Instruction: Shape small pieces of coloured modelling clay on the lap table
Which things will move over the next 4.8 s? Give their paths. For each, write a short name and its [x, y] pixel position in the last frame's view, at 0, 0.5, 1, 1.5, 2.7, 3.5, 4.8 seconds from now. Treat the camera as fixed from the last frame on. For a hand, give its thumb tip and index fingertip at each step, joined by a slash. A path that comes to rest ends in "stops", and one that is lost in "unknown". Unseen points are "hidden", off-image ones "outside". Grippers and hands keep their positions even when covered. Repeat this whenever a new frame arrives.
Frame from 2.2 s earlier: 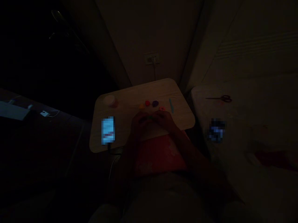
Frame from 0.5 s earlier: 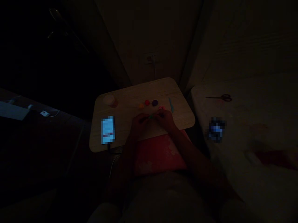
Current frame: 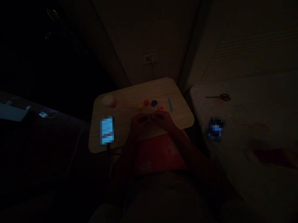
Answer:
left hand: [151, 120]/[149, 117] [149, 118]/[147, 120] [148, 116]/[147, 120] [149, 117]/[147, 119] [149, 116]/[146, 111] [149, 117]/[147, 113] [149, 116]/[149, 118]
right hand: [152, 117]/[152, 119] [148, 121]/[149, 117] [149, 120]/[147, 119] [150, 119]/[149, 114] [148, 122]/[147, 118] [150, 118]/[149, 116] [149, 119]/[148, 120]

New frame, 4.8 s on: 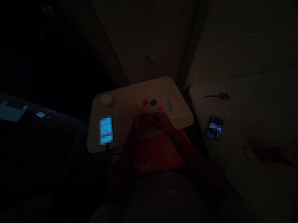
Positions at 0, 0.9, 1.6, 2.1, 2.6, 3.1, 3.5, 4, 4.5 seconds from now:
larger lump of green modelling clay: [149, 116] [147, 115] [147, 118] [145, 117] [147, 117] [147, 117] [131, 115] [136, 117] [149, 117]
small piece of green modelling clay: hidden hidden hidden hidden hidden hidden [158, 111] [153, 112] [151, 116]
left hand: [148, 116]/[149, 118] [146, 115]/[144, 114] [148, 119]/[148, 118] [149, 118]/[148, 116] [148, 118]/[148, 117] [148, 118]/[148, 117] [134, 113]/[134, 112] [138, 116]/[139, 115] [149, 120]/[149, 114]
right hand: [148, 119]/[148, 119] [151, 116]/[151, 118] [150, 117]/[151, 119] [150, 118]/[150, 116] [148, 119]/[148, 117] [151, 118]/[149, 117] [158, 110]/[157, 110] [155, 113]/[152, 112] [152, 115]/[149, 116]

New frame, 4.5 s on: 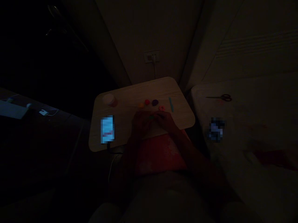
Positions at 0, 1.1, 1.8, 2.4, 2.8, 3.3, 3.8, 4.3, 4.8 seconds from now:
larger lump of green modelling clay: [150, 117] [134, 115] [134, 117] [133, 116] [133, 117] stops
small piece of green modelling clay: [153, 116] [159, 112] [154, 115] [155, 115] [154, 114] [156, 113] [153, 114] [151, 115] [151, 116]
left hand: [150, 120]/[150, 114] [137, 114]/[138, 113] [135, 116]/[134, 116] [138, 117]/[136, 113] [137, 115]/[136, 112] [137, 116]/[134, 108] [154, 118]/[152, 115] [151, 117]/[149, 116] [150, 116]/[149, 116]

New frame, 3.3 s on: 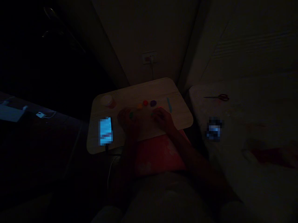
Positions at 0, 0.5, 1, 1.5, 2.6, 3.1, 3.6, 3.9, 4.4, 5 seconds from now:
left hand: [135, 117]/[132, 109] [152, 119]/[151, 116] [149, 118]/[147, 117] [148, 117]/[147, 117] [148, 116]/[147, 118] [149, 117]/[149, 118] stops
right hand: [154, 115]/[152, 113] [153, 115]/[152, 116] [151, 118]/[151, 118] [151, 119]/[150, 119] [155, 114]/[153, 118] stops

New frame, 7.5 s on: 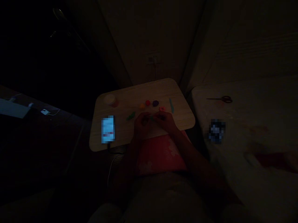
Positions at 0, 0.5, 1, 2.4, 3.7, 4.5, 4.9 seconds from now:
left hand: [152, 119]/[149, 115] [151, 118]/[150, 118] [150, 118]/[150, 118] [151, 119]/[150, 120] stops

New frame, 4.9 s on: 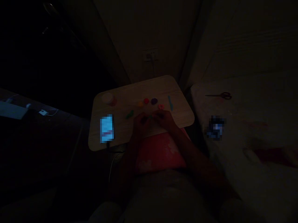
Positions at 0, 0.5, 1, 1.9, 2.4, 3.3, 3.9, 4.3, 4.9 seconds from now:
left hand: [151, 118]/[149, 120] [151, 118]/[148, 118] [150, 116]/[150, 118] [150, 117]/[148, 117] [151, 117]/[150, 117] [146, 114]/[145, 115] [151, 116]/[147, 119] [150, 116]/[149, 119] [142, 115]/[142, 114]

